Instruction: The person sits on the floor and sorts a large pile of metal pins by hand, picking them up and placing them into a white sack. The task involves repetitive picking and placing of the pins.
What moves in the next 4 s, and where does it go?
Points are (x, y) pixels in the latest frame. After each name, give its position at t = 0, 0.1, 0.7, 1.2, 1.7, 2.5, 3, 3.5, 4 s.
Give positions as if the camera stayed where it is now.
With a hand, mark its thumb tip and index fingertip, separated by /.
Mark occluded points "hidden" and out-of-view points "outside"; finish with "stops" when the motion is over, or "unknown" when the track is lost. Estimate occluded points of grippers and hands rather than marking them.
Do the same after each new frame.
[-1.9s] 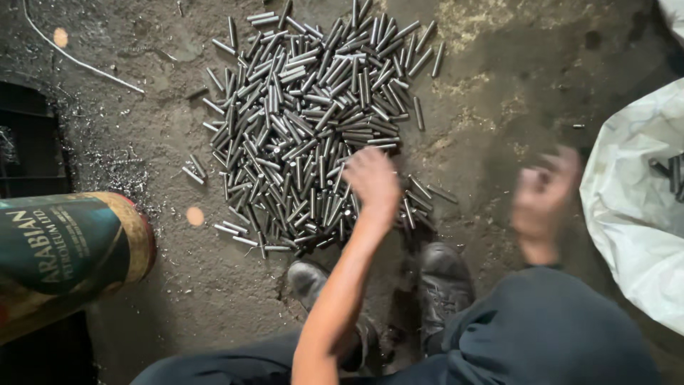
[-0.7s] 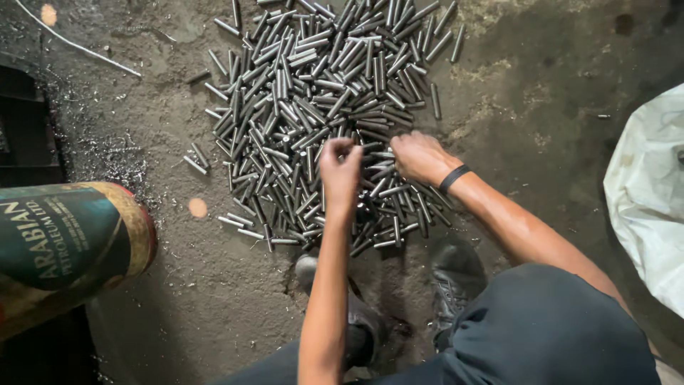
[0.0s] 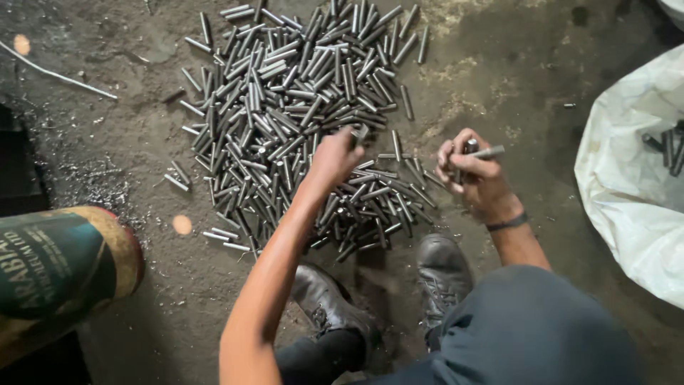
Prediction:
handful of metal pins: (358, 136) (337, 124) (338, 145) (351, 159) (354, 129) (366, 136) hidden hidden hidden
handful of metal pins: (470, 157) (464, 150) (386, 154) (450, 169) (419, 180) (415, 152) hidden hidden hidden
left hand: (357, 145)/(352, 138) (345, 133)/(343, 133) (348, 154)/(350, 146) (358, 159)/(356, 158) (360, 141)/(355, 138) (376, 141)/(373, 146) outside/(662, 97) (374, 176)/(371, 164) (376, 149)/(370, 148)
right hand: (458, 161)/(457, 154) (445, 143)/(444, 145) (393, 161)/(397, 149) (437, 160)/(441, 160) (426, 188)/(422, 174) (412, 161)/(416, 146) outside (440, 159)/(459, 121) (402, 180)/(389, 149)

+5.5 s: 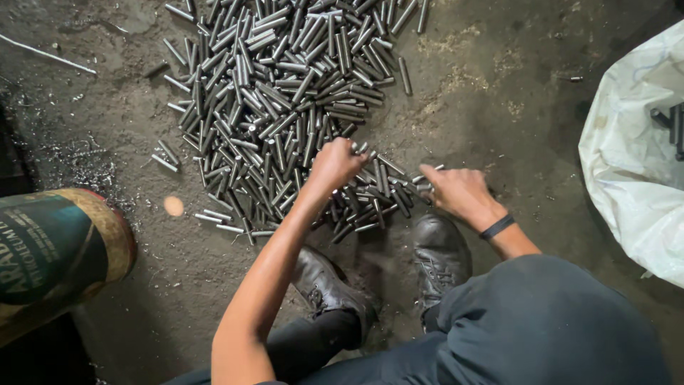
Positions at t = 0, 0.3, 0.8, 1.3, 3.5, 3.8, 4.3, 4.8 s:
handful of metal pins: (360, 151) (354, 148) (373, 165) (364, 152) hidden hidden hidden hidden
handful of metal pins: (425, 183) (419, 191) (447, 177) (395, 158) hidden hidden hidden hidden
handful of metal pins: hidden hidden hidden hidden hidden hidden (376, 169) (362, 178)
left hand: (365, 158)/(357, 162) (364, 134)/(363, 140) (386, 174)/(372, 172) (373, 159)/(358, 166) (498, 204)/(517, 177) (391, 205)/(394, 191) (384, 177)/(377, 170) (364, 185)/(359, 177)
right hand: (423, 195)/(426, 172) (413, 206)/(433, 189) (438, 176)/(437, 180) (393, 164)/(402, 143) unknown

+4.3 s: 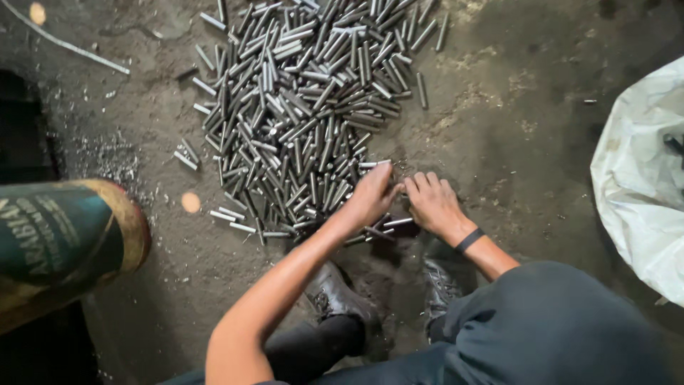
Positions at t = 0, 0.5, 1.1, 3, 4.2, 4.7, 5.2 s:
handful of metal pins: (389, 180) (374, 188) (355, 182) hidden hidden hidden hidden
handful of metal pins: (410, 189) (415, 196) (374, 241) hidden hidden hidden hidden
handful of metal pins: hidden hidden hidden hidden (398, 161) (402, 142) (584, 135)
handful of metal pins: hidden hidden hidden hidden (441, 166) (473, 184) (683, 202)
left hand: (396, 188)/(390, 181) (376, 195)/(371, 187) (362, 165)/(365, 176) (509, 111)/(495, 77) (406, 167)/(411, 151) (388, 136)/(405, 124) (580, 120)/(593, 119)
right hand: (414, 202)/(411, 183) (405, 192)/(416, 190) (385, 247)/(382, 237) (582, 155)/(614, 139) (441, 177)/(437, 177) (501, 173)/(496, 184) (674, 196)/(672, 186)

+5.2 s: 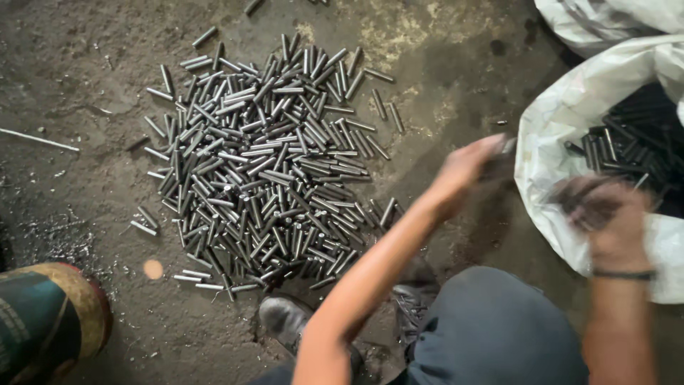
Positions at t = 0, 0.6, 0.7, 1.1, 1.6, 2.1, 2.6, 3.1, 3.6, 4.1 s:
handful of metal pins: hidden hidden hidden (377, 220) (342, 209) (325, 201) (332, 195) (304, 181) (317, 163) (322, 166)
handful of metal pins: hidden hidden hidden hidden hidden (619, 254) (479, 210) (363, 174) (369, 189) (393, 191)
left hand: (493, 142)/(505, 139) (369, 235)/(398, 219) (373, 234)/(400, 222) (380, 224)/(380, 214) (358, 225)/(347, 204) (335, 208)/(337, 201) (340, 206)/(343, 187) (310, 174)/(302, 154) (323, 173)/(328, 164) (324, 173)/(325, 169)
right hand: (580, 195)/(577, 187) (562, 271)/(575, 273) (566, 269)/(578, 273) (558, 251)/(573, 254) (588, 286)/(599, 288) (633, 238)/(647, 217) (528, 208)/(545, 203) (364, 185)/(362, 167) (356, 192)/(367, 199) (370, 196)/(387, 203)

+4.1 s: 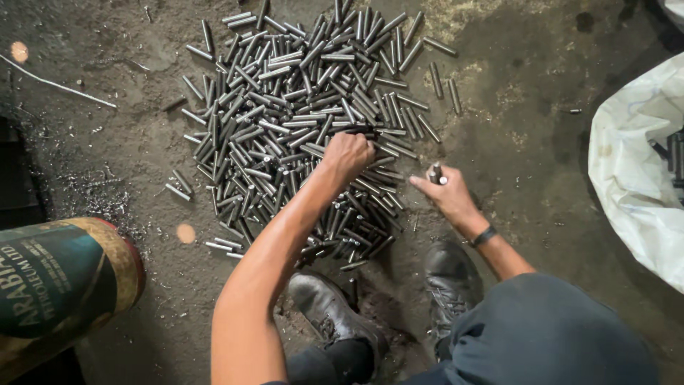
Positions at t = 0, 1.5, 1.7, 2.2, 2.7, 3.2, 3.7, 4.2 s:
handful of metal pins: (361, 142) (358, 140) (358, 146) (385, 163) hidden hidden hidden hidden
handful of metal pins: (438, 175) (439, 226) (445, 224) (469, 236) hidden hidden hidden hidden
handful of metal pins: hidden hidden hidden hidden hidden (379, 163) (391, 189) (384, 179)
left hand: (362, 150)/(363, 146) (365, 150)/(368, 140) (363, 158)/(366, 150) (395, 177)/(394, 147) (506, 171)/(519, 130) (384, 166)/(387, 155) (398, 203)/(400, 189) (397, 174)/(391, 174)
right hand: (412, 179)/(430, 188) (429, 239)/(439, 244) (432, 237)/(441, 242) (469, 250)/(471, 250) (610, 197)/(639, 180) (444, 210)/(455, 179) (455, 209)/(461, 187) (459, 204)/(466, 183)

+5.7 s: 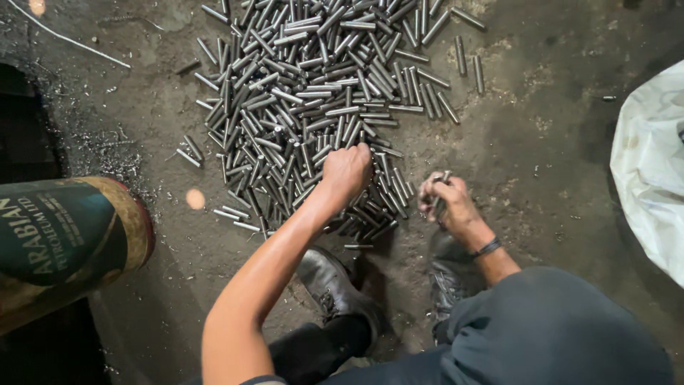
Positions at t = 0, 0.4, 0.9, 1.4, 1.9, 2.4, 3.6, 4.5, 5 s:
handful of metal pins: (356, 160) (330, 146) (352, 159) (350, 178) (337, 173) (520, 160) hidden hidden hidden
handful of metal pins: (436, 192) (383, 179) (424, 195) (454, 215) (407, 186) (592, 203) hidden hidden hidden
handful of metal pins: hidden hidden hidden hidden hidden hidden (342, 158) (336, 155) (302, 141)
handful of metal pins: hidden hidden hidden hidden hidden hidden (371, 132) (396, 156) (357, 127)
left hand: (363, 162)/(358, 159) (340, 129)/(335, 141) (355, 173)/(351, 167) (350, 187)/(346, 185) (344, 173)/(336, 174) (503, 188)/(506, 163) (345, 160)/(337, 155) (344, 157)/(330, 157) (320, 132)/(322, 146)
right hand: (426, 184)/(432, 195) (379, 190)/(389, 173) (418, 194)/(416, 200) (440, 207)/(443, 211) (407, 198)/(418, 183) (557, 231)/(557, 210) (370, 145)/(358, 128) (388, 134)/(387, 150) (365, 135)/(354, 136)

